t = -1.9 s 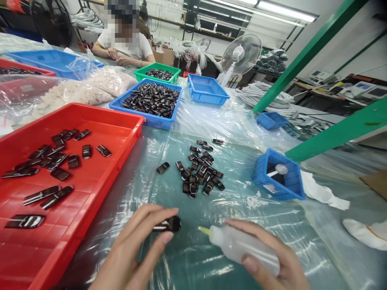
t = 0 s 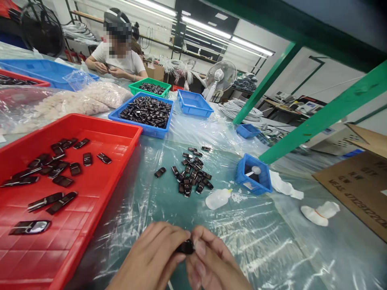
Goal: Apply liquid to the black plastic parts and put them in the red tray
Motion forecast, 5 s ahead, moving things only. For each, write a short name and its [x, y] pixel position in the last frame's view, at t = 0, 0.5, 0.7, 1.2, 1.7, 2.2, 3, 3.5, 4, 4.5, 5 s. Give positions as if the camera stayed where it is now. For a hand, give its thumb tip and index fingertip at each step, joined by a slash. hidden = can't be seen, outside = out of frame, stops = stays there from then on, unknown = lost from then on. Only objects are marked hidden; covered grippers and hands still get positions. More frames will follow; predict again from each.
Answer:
translucent squeeze bottle with yellow nozzle: [218, 198] [218, 198] [218, 198] [220, 200] [216, 206] [215, 209] [217, 214] [225, 229] stops
glossy black plastic part: [184, 246] [134, 222] [113, 212] [56, 184] stops
glossy black plastic part: [160, 172] [160, 172] [160, 172] [166, 185] [172, 199] [181, 218] [170, 228] [175, 215] [179, 221] [184, 229] [184, 231]
left hand: [181, 253]/[192, 237] [159, 255]/[175, 228] [124, 203]/[106, 172] [171, 175]/[170, 166] [178, 198]/[171, 188] [177, 210]/[180, 201] [180, 220]/[170, 238] [178, 217]/[184, 208] [182, 225]/[189, 213] [188, 231]/[192, 221] [189, 238]/[193, 225]
right hand: [196, 238]/[194, 248] [208, 261]/[184, 255] [240, 217]/[229, 218] [211, 199]/[210, 195] [208, 207]/[208, 200] [207, 212]/[205, 204] [209, 214]/[207, 203] [219, 239]/[215, 217] unknown

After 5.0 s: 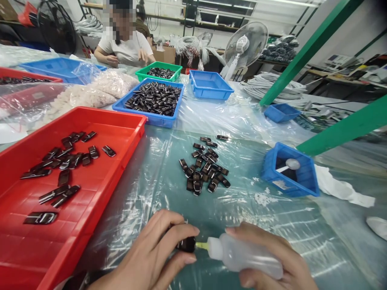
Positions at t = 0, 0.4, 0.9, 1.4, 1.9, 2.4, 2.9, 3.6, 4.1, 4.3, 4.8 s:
translucent squeeze bottle with yellow nozzle: [244, 255] [245, 256] [245, 258] [247, 258] [244, 257] [243, 256] [233, 205] stops
glossy black plastic part: [186, 243] [187, 247] [185, 249] [187, 254] [187, 255] [186, 251] [168, 204] [180, 212] [191, 229] [192, 233] [197, 246]
left hand: [192, 254]/[199, 236] [192, 255]/[200, 238] [190, 249]/[192, 247] [200, 256]/[200, 229] [193, 263]/[193, 244] [190, 257]/[190, 242] [162, 205]/[173, 208] [173, 222]/[182, 209] [182, 242]/[194, 233] [183, 246]/[197, 228] [186, 275]/[197, 243]
right hand: [237, 265]/[228, 232] [239, 270]/[230, 236] [239, 276]/[229, 235] [241, 281]/[230, 237] [239, 269]/[230, 236] [237, 266]/[230, 234] [241, 209]/[247, 191] [195, 218]/[190, 224] [192, 233]/[196, 242] [194, 241]/[196, 244] [196, 260]/[193, 244]

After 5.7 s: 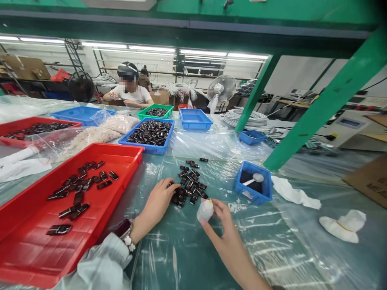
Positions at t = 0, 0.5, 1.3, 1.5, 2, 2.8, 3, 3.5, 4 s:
translucent squeeze bottle with yellow nozzle: [205, 211] [204, 214] [200, 227] [201, 229] [199, 228] [200, 231] stops
glossy black plastic part: hidden [160, 210] [159, 218] [159, 220] [166, 228] [166, 234] [166, 233] [167, 236] [166, 237]
left hand: [179, 191]/[180, 184] [166, 206]/[168, 213] unknown
right hand: [204, 214]/[208, 201] [204, 215]/[204, 207] [196, 230]/[196, 217] [197, 232]/[198, 223] [195, 235]/[195, 223] [196, 238]/[195, 226] [198, 241]/[195, 226] [197, 243]/[194, 227] [198, 241]/[196, 224]

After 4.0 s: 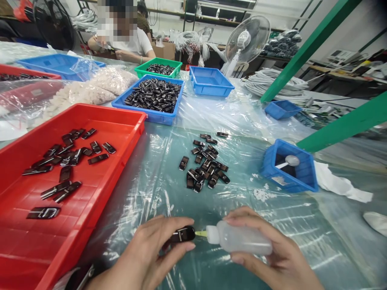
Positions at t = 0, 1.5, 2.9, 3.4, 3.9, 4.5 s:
translucent squeeze bottle with yellow nozzle: [239, 238] [251, 244] [238, 192] stops
glossy black plastic part: [182, 234] [191, 239] [158, 195] [167, 202] [171, 206] [174, 212]
left hand: [191, 243]/[194, 223] [183, 243]/[197, 222] [156, 200]/[168, 193] [161, 210]/[169, 200] [161, 214]/[173, 200] [167, 218]/[176, 205]
right hand: [229, 244]/[228, 225] [243, 249]/[239, 231] [246, 204]/[256, 193] [174, 200]/[172, 205] [185, 197]/[180, 203] [189, 200]/[185, 203]

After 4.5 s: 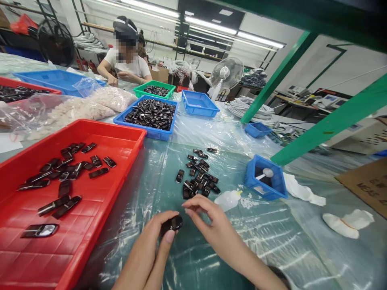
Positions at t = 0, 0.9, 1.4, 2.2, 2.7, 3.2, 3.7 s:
translucent squeeze bottle with yellow nozzle: [227, 200] [227, 200] [227, 200] [223, 204] [223, 205] [224, 211] [234, 229]
glossy black plastic part: [172, 224] [184, 246] [85, 178] stops
glossy black plastic part: hidden hidden hidden [180, 202] [176, 207] [174, 219] [178, 217]
left hand: [170, 226]/[177, 214] [181, 256]/[194, 239] [137, 219]/[135, 186] [174, 208]/[182, 199] [172, 208]/[178, 210] [180, 215]/[176, 222] [184, 220]/[185, 214]
right hand: [188, 209]/[184, 213] [191, 241]/[191, 235] [264, 195]/[261, 194] [222, 210]/[220, 199] [221, 210]/[218, 197] [221, 216]/[216, 200] [231, 229]/[222, 214]

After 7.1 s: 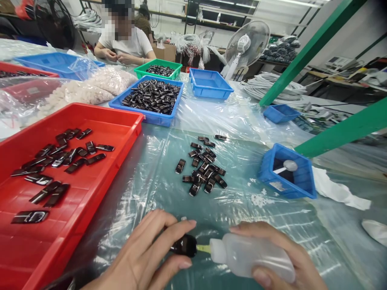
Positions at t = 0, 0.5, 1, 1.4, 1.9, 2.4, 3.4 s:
translucent squeeze bottle with yellow nozzle: hidden hidden [250, 247] [232, 201] stops
glossy black plastic part: [184, 245] [185, 244] [179, 237] [165, 212] [164, 211] [173, 230] [68, 182]
left hand: [185, 253]/[195, 224] [180, 254]/[193, 224] [175, 242]/[190, 218] [166, 210]/[175, 205] [164, 213]/[174, 203] [171, 237]/[187, 225] [128, 206]/[152, 176]

